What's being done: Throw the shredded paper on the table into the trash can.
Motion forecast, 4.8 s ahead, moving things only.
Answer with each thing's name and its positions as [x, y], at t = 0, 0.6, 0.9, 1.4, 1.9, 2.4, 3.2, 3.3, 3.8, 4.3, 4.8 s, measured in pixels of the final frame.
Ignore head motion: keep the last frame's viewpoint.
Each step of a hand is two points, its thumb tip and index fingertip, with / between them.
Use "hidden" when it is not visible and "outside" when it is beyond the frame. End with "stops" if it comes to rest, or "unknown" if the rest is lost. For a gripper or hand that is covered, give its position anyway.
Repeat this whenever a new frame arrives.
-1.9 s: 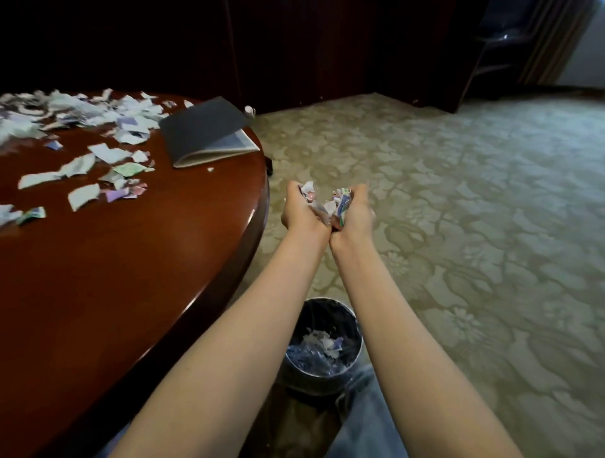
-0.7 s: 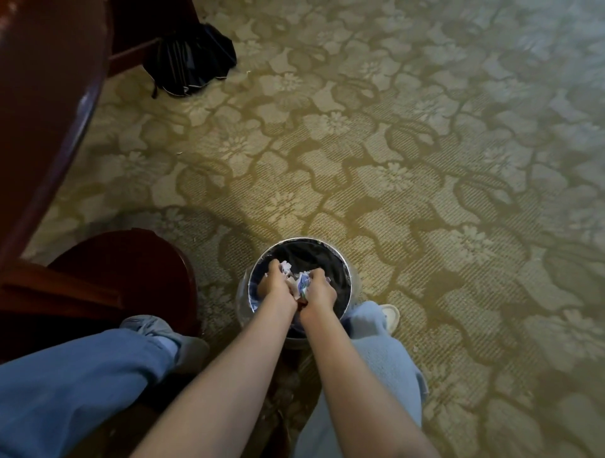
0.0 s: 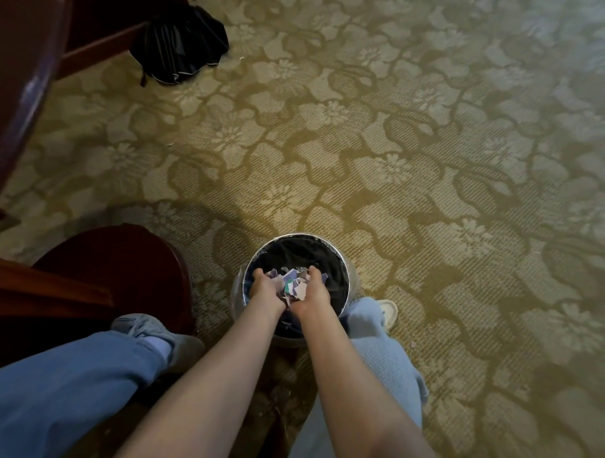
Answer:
left hand: [265, 267]/[278, 273] [254, 264]/[266, 273] [247, 245]/[260, 251] [237, 150]/[277, 168] unknown
right hand: [298, 263]/[296, 274] [319, 273]/[312, 278] [332, 271]/[323, 268] [358, 194]/[333, 196] unknown

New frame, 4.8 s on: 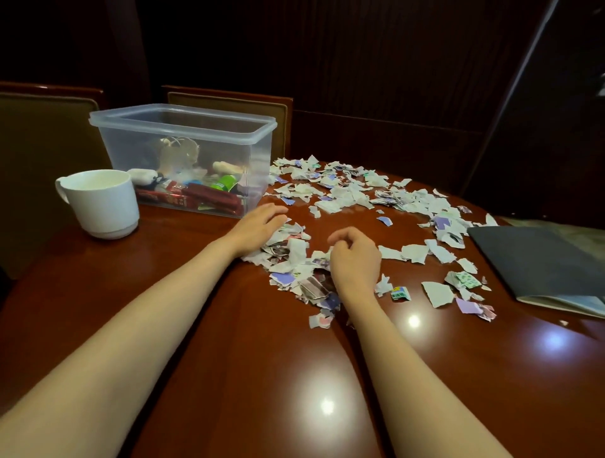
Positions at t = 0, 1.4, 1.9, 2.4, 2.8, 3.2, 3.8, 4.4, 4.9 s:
handful of torn paper scraps: [296, 266] [321, 294] [369, 310] [396, 305] [413, 310] [421, 305] [468, 307] outside outside
left hand: [286, 214]/[289, 209] [316, 251]/[327, 254] [399, 361]/[361, 265] [398, 323]/[382, 286] [395, 292]/[382, 286] [374, 239]/[375, 253] [438, 236]/[441, 244] outside outside
right hand: [344, 243]/[325, 239] [303, 297]/[324, 261] [386, 261]/[386, 288] [432, 268]/[432, 295] [435, 269]/[425, 290] [441, 272]/[439, 303] [485, 291]/[476, 301] outside outside

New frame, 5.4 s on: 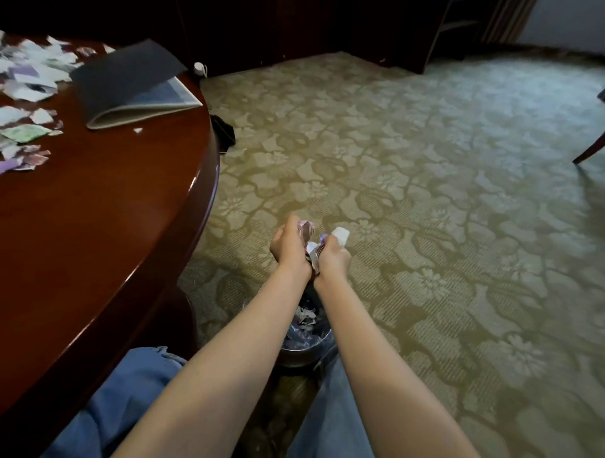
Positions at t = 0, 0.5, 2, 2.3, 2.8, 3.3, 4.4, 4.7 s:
handful of torn paper scraps: [315, 246] [303, 284] [289, 312] [291, 315] [284, 310] stops
left hand: [303, 226]/[306, 227] [294, 260]/[298, 263] [281, 287]/[287, 291] [278, 286]/[279, 293] [267, 264]/[270, 270] [291, 195]/[307, 199] outside outside
right hand: [324, 242]/[317, 241] [306, 279]/[301, 277] [298, 296]/[287, 303] [302, 296]/[291, 315] [319, 293]/[309, 299] [337, 224]/[321, 227] [78, 130]/[109, 128] [43, 140]/[85, 137]

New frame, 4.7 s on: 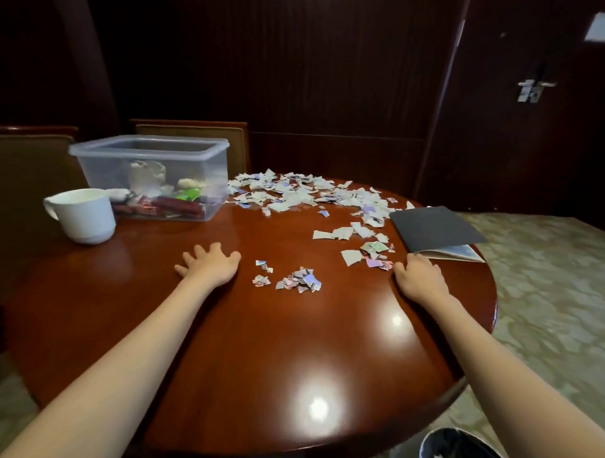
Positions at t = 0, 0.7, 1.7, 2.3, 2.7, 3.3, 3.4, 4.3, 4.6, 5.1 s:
small pile of torn paper scraps: [363, 246] [349, 251] [345, 262] [339, 275] [339, 287] [337, 300] [342, 302] [344, 329] [339, 344] [324, 335]
left hand: [236, 251]/[215, 244] [346, 270]/[321, 239] [337, 223]/[346, 243] [341, 234]/[346, 232] [298, 237]/[303, 228] [315, 264]/[319, 249] [327, 276]/[326, 258] [339, 294]/[342, 272] [335, 293]/[341, 277] [267, 304]/[282, 289]
right hand: [397, 259]/[407, 261] [344, 249]/[365, 228] [360, 233]/[351, 225] [349, 250]/[341, 236] [350, 244]/[345, 235] [349, 253]/[335, 251] [340, 266]/[329, 258] [338, 302]/[341, 266] [314, 331]/[324, 289] [303, 328]/[301, 307]

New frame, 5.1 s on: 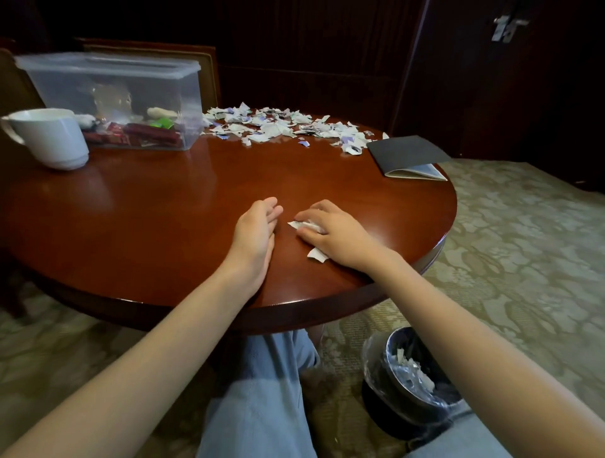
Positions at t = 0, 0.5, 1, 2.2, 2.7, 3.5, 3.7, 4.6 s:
small pile of torn paper scraps: [313, 238] [326, 241] [324, 263] [356, 230] [339, 208] [344, 276] [353, 303] [443, 314]
left hand: [265, 202]/[276, 195] [370, 311]/[394, 304] [355, 313]/[379, 319] [362, 296]/[391, 299] [367, 296]/[396, 298] [359, 301]/[375, 295] [367, 304]/[370, 302] [451, 284]/[459, 300]
right hand: [296, 226]/[292, 213] [310, 231]/[302, 222] [300, 272]/[305, 243] [351, 199]/[362, 231] [331, 195]/[338, 208] [327, 249]/[348, 274] [343, 260]/[358, 292] [426, 280]/[433, 310]

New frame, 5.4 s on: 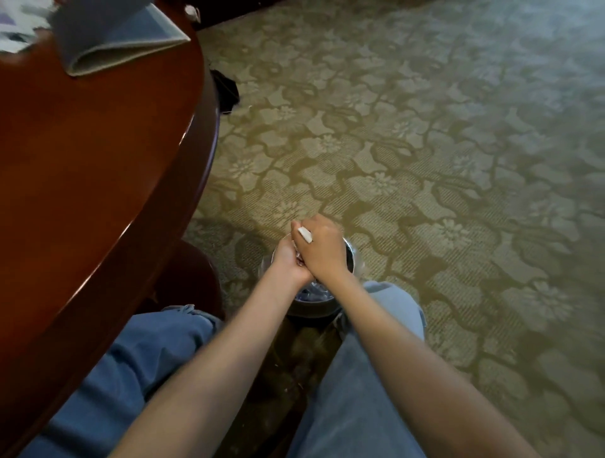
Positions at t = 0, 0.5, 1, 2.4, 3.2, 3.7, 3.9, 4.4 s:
small pile of torn paper scraps: [303, 242] [315, 237] [318, 251] [275, 281] hidden hidden hidden hidden
large spread of torn paper scraps: [21, 24] [21, 24] [21, 24] [21, 24] [21, 24] [21, 24] [21, 24] outside
left hand: [307, 225]/[321, 229] [312, 235]/[324, 234] [306, 233]/[313, 242] outside outside outside outside outside
right hand: [293, 220]/[299, 233] [316, 224]/[317, 237] [323, 238]/[322, 247] [290, 39]/[270, 59] outside outside [40, 12]/outside outside

